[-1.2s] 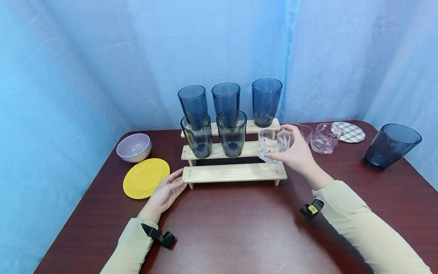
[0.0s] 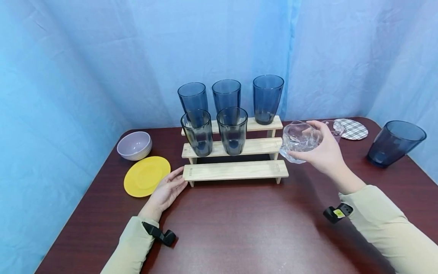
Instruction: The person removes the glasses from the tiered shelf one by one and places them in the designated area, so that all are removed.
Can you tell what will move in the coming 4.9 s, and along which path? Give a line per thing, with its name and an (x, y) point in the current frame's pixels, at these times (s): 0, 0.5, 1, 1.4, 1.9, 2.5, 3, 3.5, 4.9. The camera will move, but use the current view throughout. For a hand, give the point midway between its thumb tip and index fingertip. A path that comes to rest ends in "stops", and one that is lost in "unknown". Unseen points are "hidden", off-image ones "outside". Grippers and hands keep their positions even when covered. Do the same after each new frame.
short clear textured glass: (300, 142) (320, 151) (339, 156) (351, 158) (354, 159) (355, 159) (354, 158) (353, 154) (353, 154)
right hand: (300, 137) (320, 143) (341, 147) (353, 148) (358, 148) (362, 151) (364, 151) (363, 149) (372, 147)

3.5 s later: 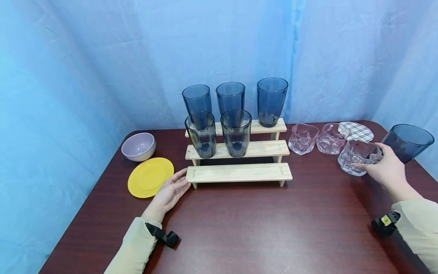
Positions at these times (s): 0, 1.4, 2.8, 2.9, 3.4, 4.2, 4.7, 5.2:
smoky gray tumbler: (237, 134) (237, 134) (237, 134) (237, 134) (236, 133) (236, 134) (241, 137) (244, 141)
right hand: (369, 152) (378, 150) (266, 134) (261, 132) (245, 128) (243, 127) (248, 131) (251, 136)

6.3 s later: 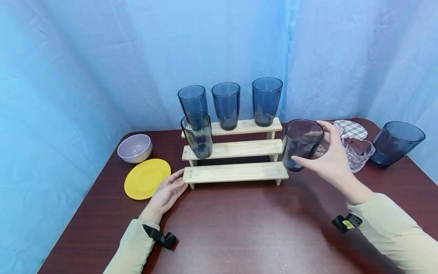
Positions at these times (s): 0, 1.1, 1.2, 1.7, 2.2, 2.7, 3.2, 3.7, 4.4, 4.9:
smoky gray tumbler: (301, 145) (326, 152) (327, 151) (326, 148) stops
right hand: (307, 140) (331, 144) (332, 143) (334, 141) (337, 138) (337, 137) (339, 130) (312, 133) (265, 139) (234, 137)

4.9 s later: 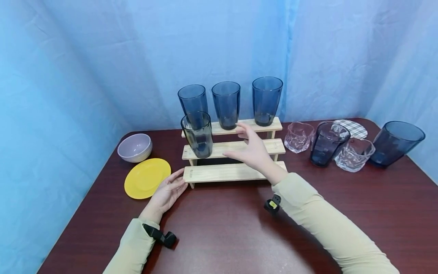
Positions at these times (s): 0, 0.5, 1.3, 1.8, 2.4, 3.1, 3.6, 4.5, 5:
smoky gray tumbler: (198, 135) (198, 135) (197, 135) (198, 137) (205, 144) (226, 149) (254, 157) (306, 159) (309, 160)
right hand: (234, 136) (213, 131) (205, 129) (206, 131) (213, 141) (232, 146) (261, 155) (312, 156) (315, 153)

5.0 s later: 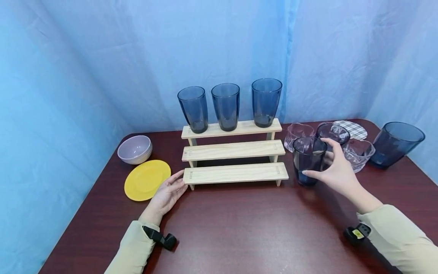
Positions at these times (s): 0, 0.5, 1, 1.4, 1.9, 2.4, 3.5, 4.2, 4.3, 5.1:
smoky gray tumbler: (309, 161) (305, 158) (306, 158) (305, 158) (301, 151) (299, 149) stops
right hand: (315, 154) (312, 151) (313, 152) (314, 151) (313, 146) (309, 143) (312, 140) (310, 124) (309, 122) (285, 102)

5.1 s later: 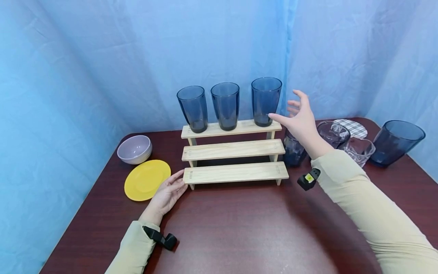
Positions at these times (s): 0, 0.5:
right hand: (285, 101) (275, 93)

